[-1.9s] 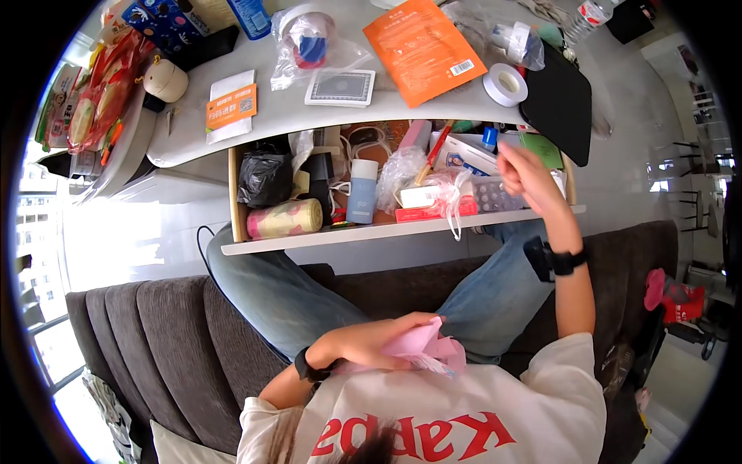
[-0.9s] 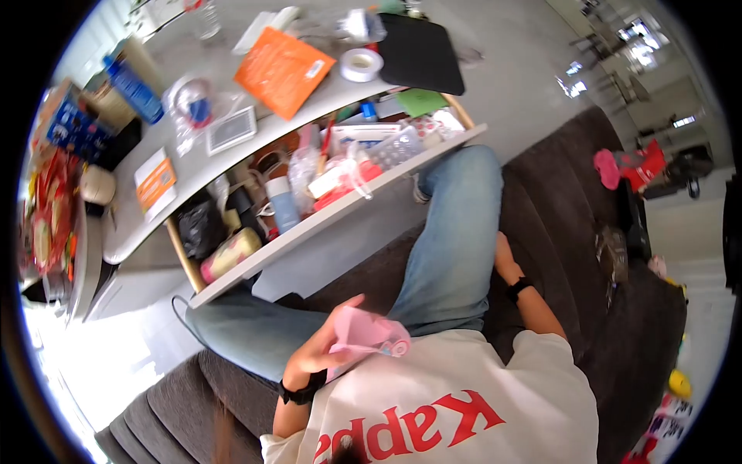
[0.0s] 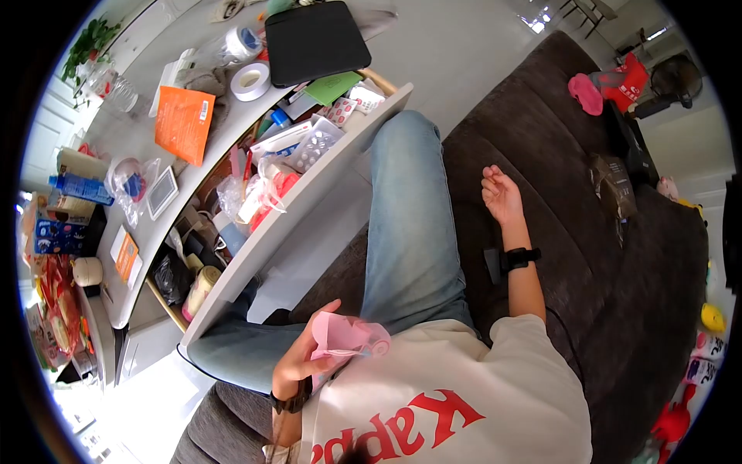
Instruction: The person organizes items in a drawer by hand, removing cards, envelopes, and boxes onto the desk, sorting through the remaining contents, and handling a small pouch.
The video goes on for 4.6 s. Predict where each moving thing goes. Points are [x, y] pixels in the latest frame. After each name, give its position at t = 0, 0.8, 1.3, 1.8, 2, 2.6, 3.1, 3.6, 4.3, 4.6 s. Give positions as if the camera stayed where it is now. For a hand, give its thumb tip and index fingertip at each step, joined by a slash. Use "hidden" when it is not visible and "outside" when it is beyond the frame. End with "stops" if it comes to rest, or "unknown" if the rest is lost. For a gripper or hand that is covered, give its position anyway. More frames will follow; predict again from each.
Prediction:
pink plastic pouch: [345, 340] [286, 343] [252, 350] [304, 357] [326, 357] [325, 359] [294, 305] [272, 277] [282, 268] [292, 269]
left hand: [334, 366]/[338, 302] [275, 364]/[293, 304] [239, 364]/[248, 303] [313, 369]/[276, 315] [317, 385]/[296, 325] [308, 366]/[298, 374] [272, 319]/[281, 322] [274, 294]/[278, 299] [282, 277]/[285, 284] [294, 276]/[296, 283]
right hand: [498, 169]/[492, 168] [483, 263]/[488, 259] [601, 234]/[601, 221] [347, 378]/[317, 361] [370, 352]/[354, 350] [343, 396]/[345, 390] [302, 322]/[299, 321] [221, 219]/[205, 212] [251, 227]/[249, 222] [241, 218]/[240, 216]

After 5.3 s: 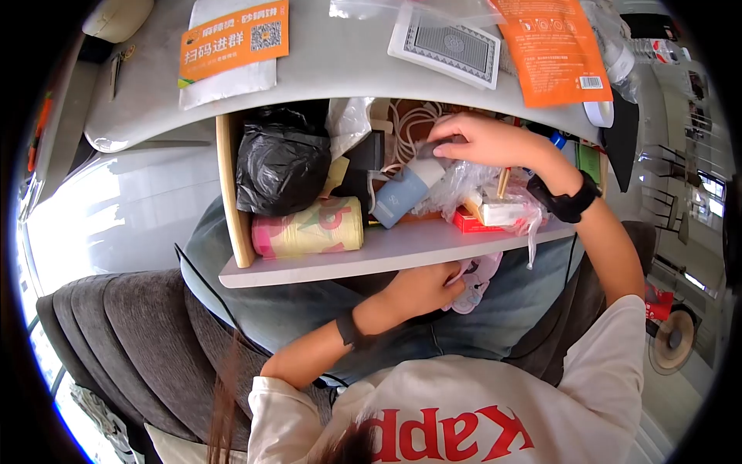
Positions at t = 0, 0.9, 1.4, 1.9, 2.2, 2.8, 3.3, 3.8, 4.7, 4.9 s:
pink plastic pouch: [473, 280] [479, 296] stops
small black item in clear wrap: [438, 146] [411, 161] stops
left hand: [461, 280]/[450, 277] [468, 307]/[444, 301] [470, 304]/[445, 299] [469, 305]/[445, 299] [468, 310]/[447, 305] [472, 311]/[450, 308] stops
right hand: [438, 156]/[430, 148] [457, 123]/[454, 109] [470, 103]/[467, 98] [472, 97]/[478, 109] [474, 86]/[470, 93] [454, 126]/[460, 121] [470, 107]/[478, 126] [464, 90]/[472, 116] [431, 95]/[433, 79] [440, 97]/[441, 81]

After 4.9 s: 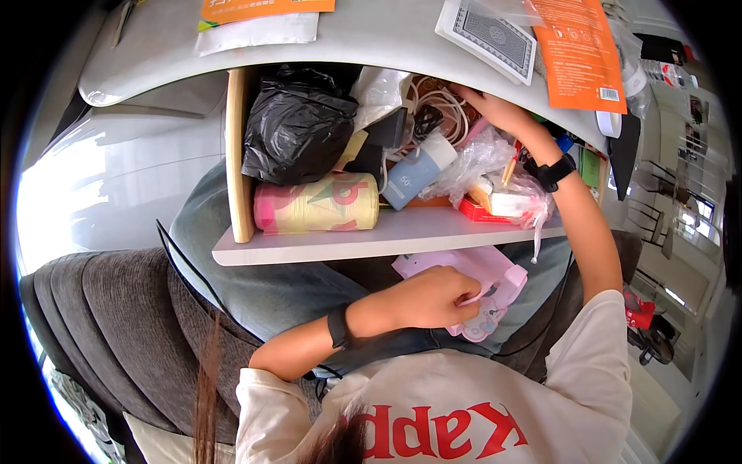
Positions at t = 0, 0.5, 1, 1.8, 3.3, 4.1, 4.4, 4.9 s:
right hand: [457, 87]/[459, 72] [493, 77]/[492, 91] [476, 85]/[475, 91] [494, 78]/[487, 88] [460, 91]/[462, 75] [462, 78]/[464, 61] [468, 87]/[471, 66] [470, 79]/[471, 63]

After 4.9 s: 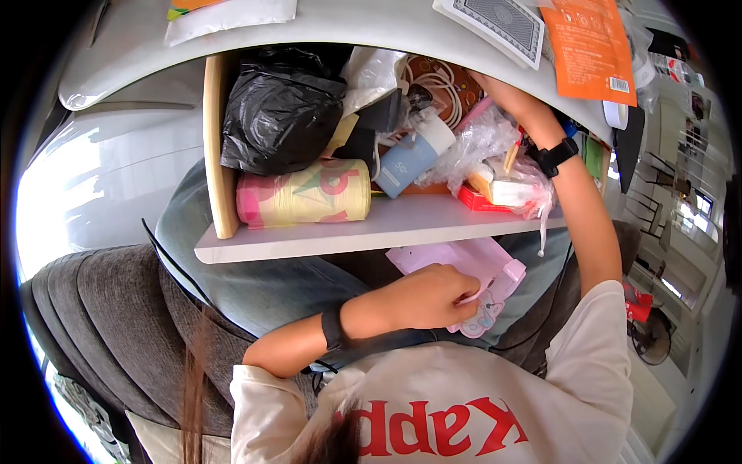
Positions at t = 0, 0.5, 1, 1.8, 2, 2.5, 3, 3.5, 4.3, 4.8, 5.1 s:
pink plastic pouch: [483, 282] [480, 276] [477, 274] [486, 284] [500, 311] [515, 346] [482, 333] [476, 320] [463, 285] [459, 284] [468, 281]
left hand: [476, 306]/[458, 304] [474, 293]/[452, 292] [471, 290]/[450, 289] [473, 301]/[458, 297] [481, 326]/[472, 320] [511, 352]/[495, 344] [474, 339]/[463, 335] [467, 330]/[455, 330] [451, 301]/[441, 303] [447, 299]/[441, 300] [455, 293]/[449, 294]
right hand: [470, 62]/[471, 45] [470, 68]/[473, 51] [475, 73]/[476, 60] [497, 109]/[497, 108] [557, 136]/[559, 149] [526, 343]/[523, 334] [493, 326]/[476, 321] [496, 311]/[481, 308] [505, 93]/[501, 88] [509, 101]/[507, 95] [521, 117]/[520, 104]

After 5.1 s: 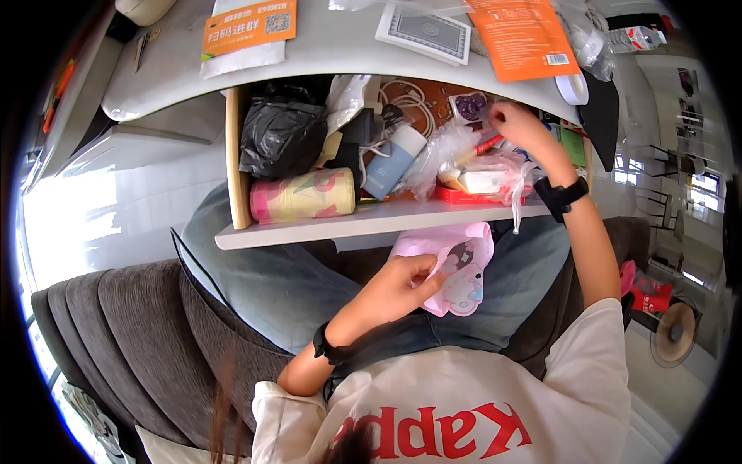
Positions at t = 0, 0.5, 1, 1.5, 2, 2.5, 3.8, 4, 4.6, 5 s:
pink plastic pouch: [452, 266] [454, 263] [461, 266] [471, 266] [476, 262] [476, 264] [488, 271] [480, 268] [471, 266] [472, 266]
white card with purple donut print: [470, 108] [477, 114] [522, 153] [551, 168] [552, 171] [576, 129] [541, 54] stops
left hand: [440, 277]/[437, 281] [444, 273]/[438, 278] [453, 280]/[448, 281] [461, 279]/[444, 287] [470, 274]/[456, 282] [468, 275]/[458, 278] [471, 287]/[458, 287] [468, 284]/[450, 286] [455, 281]/[445, 281] [453, 280]/[446, 281]
right hand: [491, 121]/[489, 110] [484, 121]/[478, 100] [537, 161]/[537, 153] [556, 178]/[569, 177] [558, 183]/[564, 184] [587, 139]/[588, 125] [488, 125]/[483, 116] [480, 115]/[478, 111] [466, 77]/[465, 76] [465, 81]/[472, 71]

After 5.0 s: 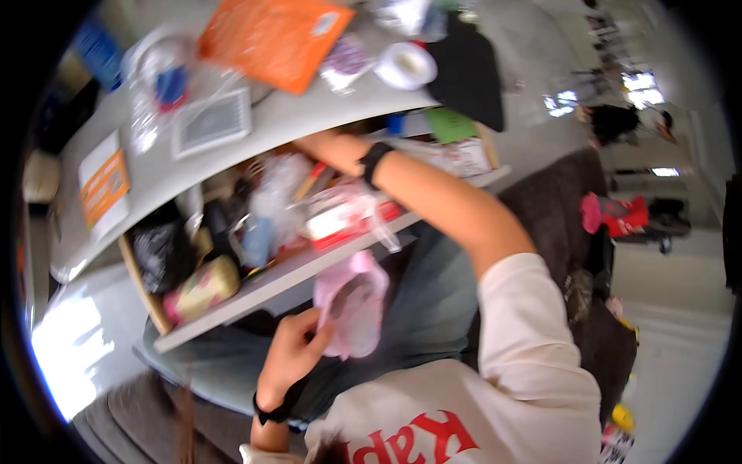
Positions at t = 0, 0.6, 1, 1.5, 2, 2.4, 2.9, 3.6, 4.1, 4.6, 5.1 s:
pink plastic pouch: [351, 304] [351, 306] [347, 311] [343, 315] [329, 315] [336, 310] [340, 309] [350, 296] [359, 291] [376, 291] [367, 296]
small bottle with blue cap: [395, 123] [395, 123] [395, 123] [395, 123] [395, 123] [395, 123] hidden hidden [432, 158] [441, 155] hidden
white and blue medicine box: [389, 160] [389, 160] [389, 160] [389, 160] [389, 160] [389, 160] [389, 160] [384, 179] [411, 169] stops
left hand: [332, 324]/[332, 325] [330, 328]/[333, 329] [328, 331]/[326, 333] [333, 335]/[331, 341] [326, 329]/[322, 336] [322, 327]/[322, 329] [328, 326]/[315, 339] [335, 307]/[322, 319] [352, 302]/[336, 314] [368, 307]/[352, 318] [356, 314]/[345, 323]
right hand: [304, 120]/[309, 105] [313, 133]/[315, 131] [318, 158]/[320, 154] [362, 330]/[356, 323] [352, 319]/[355, 312] [327, 242]/[323, 234] [379, 134]/[368, 130] [398, 161]/[380, 155] [430, 170]/[419, 158] [445, 160]/[439, 146] [431, 176]/[419, 162]

